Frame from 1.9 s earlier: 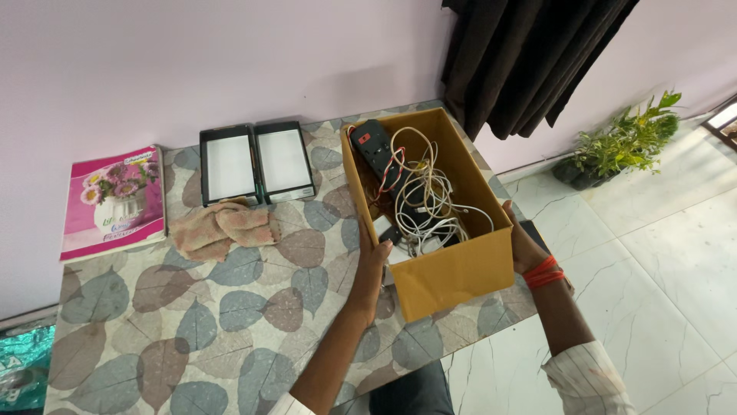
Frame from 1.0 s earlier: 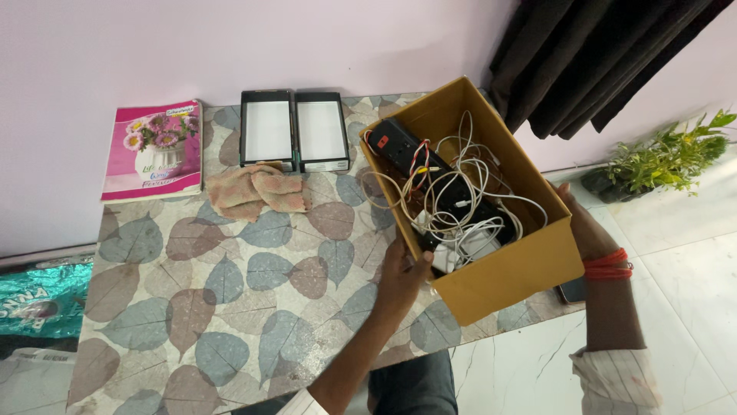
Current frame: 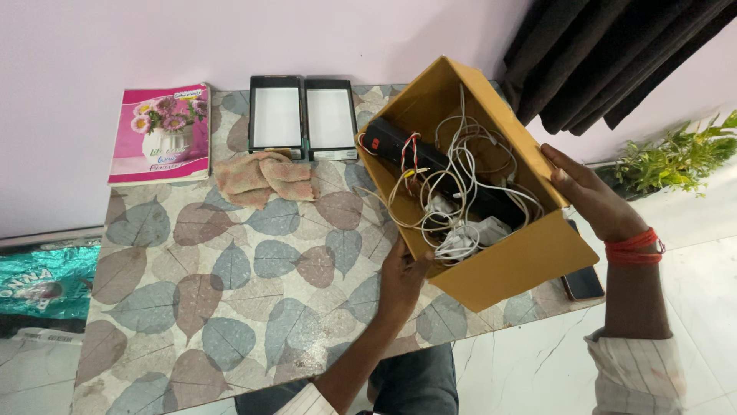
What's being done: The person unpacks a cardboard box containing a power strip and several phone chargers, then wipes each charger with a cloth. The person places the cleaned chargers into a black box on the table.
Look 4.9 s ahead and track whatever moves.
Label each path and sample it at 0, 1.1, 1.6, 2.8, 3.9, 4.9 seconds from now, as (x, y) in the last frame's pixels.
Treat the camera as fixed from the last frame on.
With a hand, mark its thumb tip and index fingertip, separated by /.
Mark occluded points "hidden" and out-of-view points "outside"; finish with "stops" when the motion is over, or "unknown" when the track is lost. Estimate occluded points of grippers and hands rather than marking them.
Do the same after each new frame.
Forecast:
brown cardboard box: (470, 184) (439, 189) (431, 188) (428, 182) (402, 181) (351, 196)
black power strip: (443, 173) (410, 191) (393, 193) (361, 192) (317, 180) hidden
tangled white cables: (458, 194) (414, 214) (402, 220) (364, 223) (330, 231) hidden
left hand: (432, 252)/(426, 229) (383, 252)/(361, 221) (381, 257)/(361, 231) (439, 251)/(429, 221) (377, 264)/(373, 225) (322, 294)/(284, 235)
right hand: (554, 172)/(545, 152) (499, 195)/(519, 158) (479, 214)/(503, 168) (495, 208)/(472, 198) (474, 217)/(455, 205) (448, 214)/(429, 202)

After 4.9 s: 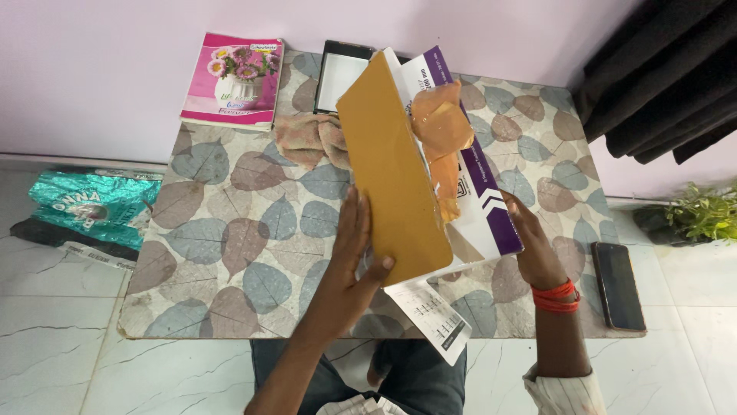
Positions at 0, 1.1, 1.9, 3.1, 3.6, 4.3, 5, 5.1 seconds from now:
brown cardboard box: (426, 173) (421, 210) (445, 202) (508, 169) (564, 147) (589, 142) stops
left hand: (394, 257)/(364, 194) (340, 311)/(341, 245) (347, 296)/(345, 245) (370, 271)/(367, 208) (450, 232)/(429, 153) (532, 201)/(510, 128) (615, 192)/(567, 100) (637, 193)/(593, 94)
right hand: (511, 212)/(491, 197) (491, 245)/(511, 213) (512, 265)/(541, 217) (589, 294)/(632, 220) (665, 293)/(663, 243) (644, 278)/(625, 239) (603, 260)/(578, 252) (641, 285)/(617, 244)

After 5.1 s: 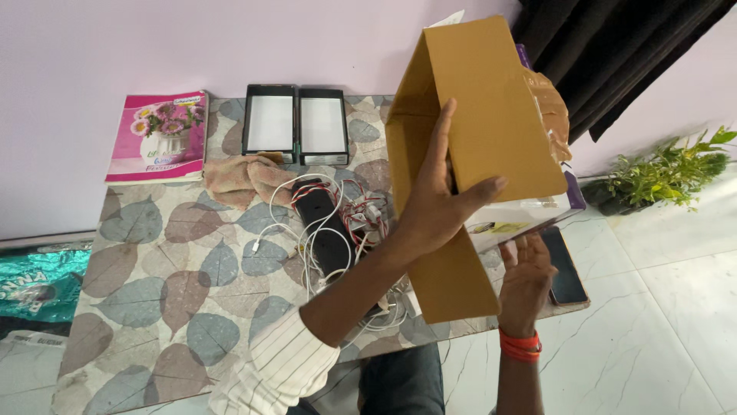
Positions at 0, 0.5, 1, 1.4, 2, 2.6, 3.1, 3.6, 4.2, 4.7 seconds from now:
brown cardboard box: (478, 144) (483, 152) (531, 147) (504, 148) (473, 143) (485, 133) (476, 112) (475, 108) (472, 104) (461, 125)
left hand: (504, 181)/(453, 101) (560, 194)/(535, 126) (594, 236)/(582, 162) (547, 238)/(556, 168) (465, 182)/(455, 152) (466, 177)/(450, 134) (452, 156)/(441, 119) (448, 150)/(445, 115) (425, 156)/(411, 96) (254, 215)/(233, 182)
right hand: (558, 262)/(536, 228) (470, 274)/(542, 249) (490, 252)/(485, 229) (519, 232)/(510, 238) (508, 195)/(492, 191) (482, 202)/(508, 171) (471, 175)/(500, 143) (469, 167)/(499, 139) (471, 181)/(500, 152) (331, 336)/(349, 282)

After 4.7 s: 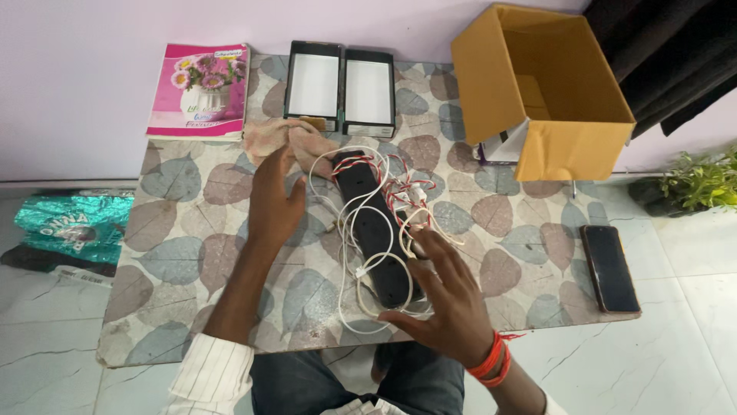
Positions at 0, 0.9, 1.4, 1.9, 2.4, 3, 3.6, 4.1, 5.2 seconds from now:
black power strip: (378, 231) (440, 214) (505, 202) (509, 216) (509, 213) (488, 211) (470, 196) (469, 208) (482, 207)
black charger: hidden hidden (404, 227) (402, 224) (393, 222) (341, 213) (333, 210) (331, 211) (319, 208)
left hand: (304, 181)/(286, 145) (343, 217)/(336, 182) (347, 218)/(340, 183) (405, 240)/(389, 187) (401, 241)/(393, 186) (349, 231)/(343, 174) (346, 228)/(345, 172) (346, 228)/(343, 173) (307, 187)/(306, 158)
right hand: (384, 316)/(408, 265) (508, 249)/(506, 241) (609, 247)/(569, 236) (594, 257)/(561, 246) (559, 258)/(563, 242) (544, 255)/(572, 248) (498, 215)/(497, 194) (466, 217)/(477, 188) (436, 219)/(444, 198)

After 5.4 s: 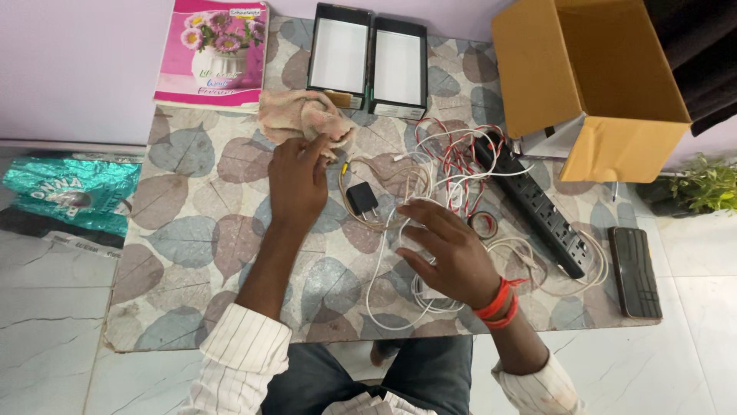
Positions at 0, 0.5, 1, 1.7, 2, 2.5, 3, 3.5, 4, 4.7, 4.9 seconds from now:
pink cloth: (306, 119) (306, 128) (365, 163) (570, 136) (594, 207) (469, 251) (441, 198) (449, 217) (463, 222) (547, 192) (555, 166)
black charger: (362, 198) (362, 198) (362, 198) (381, 199) (381, 197) (375, 193) (364, 178) stops
large white charger: (466, 248) (466, 248) (466, 248) (466, 248) (466, 248) hidden hidden hidden hidden (503, 194) (512, 170)
white charger with cable: (439, 284) (439, 284) (439, 284) (439, 284) (439, 284) (439, 284) (410, 247) (399, 248) stops
left hand: (324, 165)/(324, 137) (308, 148)/(298, 142) (366, 183)/(362, 163) (388, 205)/(384, 180) (381, 217)/(386, 185) (386, 215)/(384, 181) (414, 277)/(428, 237) (409, 268)/(415, 237) (417, 267)/(420, 243) (413, 241)/(404, 199) (413, 243)/(399, 204)
right hand: (400, 255)/(406, 236) (403, 212)/(406, 190) (371, 190)/(372, 139) (591, 151)/(648, 126) (605, 218)/(658, 212) (458, 266)/(466, 244) (428, 209)/(441, 186) (445, 248)/(458, 201) (451, 241)/(463, 201) (530, 203)/(545, 178) (545, 181)/(546, 157)

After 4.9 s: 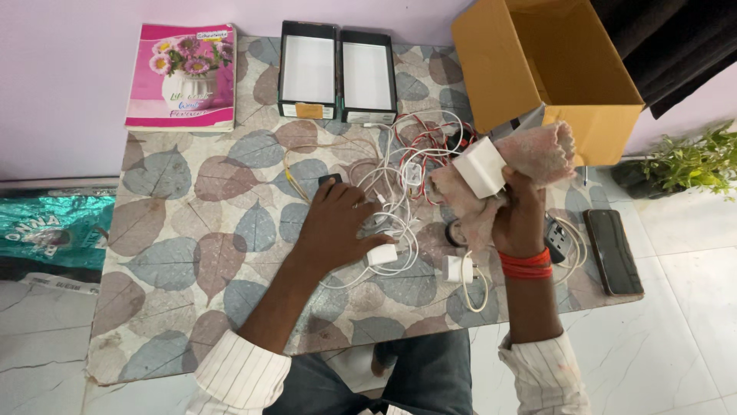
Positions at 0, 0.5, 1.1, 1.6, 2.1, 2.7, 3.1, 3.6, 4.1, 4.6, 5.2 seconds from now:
pink cloth: (521, 161) (411, 150) (394, 169) (392, 159) (394, 157) (378, 160) (383, 156) (383, 161) stops
large white charger: (480, 167) (361, 156) (353, 159) (368, 171) (365, 165) (361, 160) (364, 170) (364, 165) (366, 165) (365, 165) (364, 158)
left hand: (392, 243)/(377, 208) (381, 188)/(354, 139) (368, 192)/(341, 143) (373, 198)/(362, 150) (370, 193)/(356, 146) (370, 191)/(348, 141) (368, 201)/(355, 150) (374, 197)/(355, 145) (373, 197)/(358, 142) (373, 196)/(356, 145) (369, 188)/(356, 134)
right hand: (508, 173)/(507, 151) (387, 167)/(388, 141) (393, 181)/(406, 149) (382, 176)/(390, 159) (389, 165)/(400, 152) (374, 178)/(379, 167) (376, 176)/(379, 166) (376, 183)/(381, 173) (375, 185)/(379, 175) (380, 178)/(384, 165) (381, 175)/(387, 159)

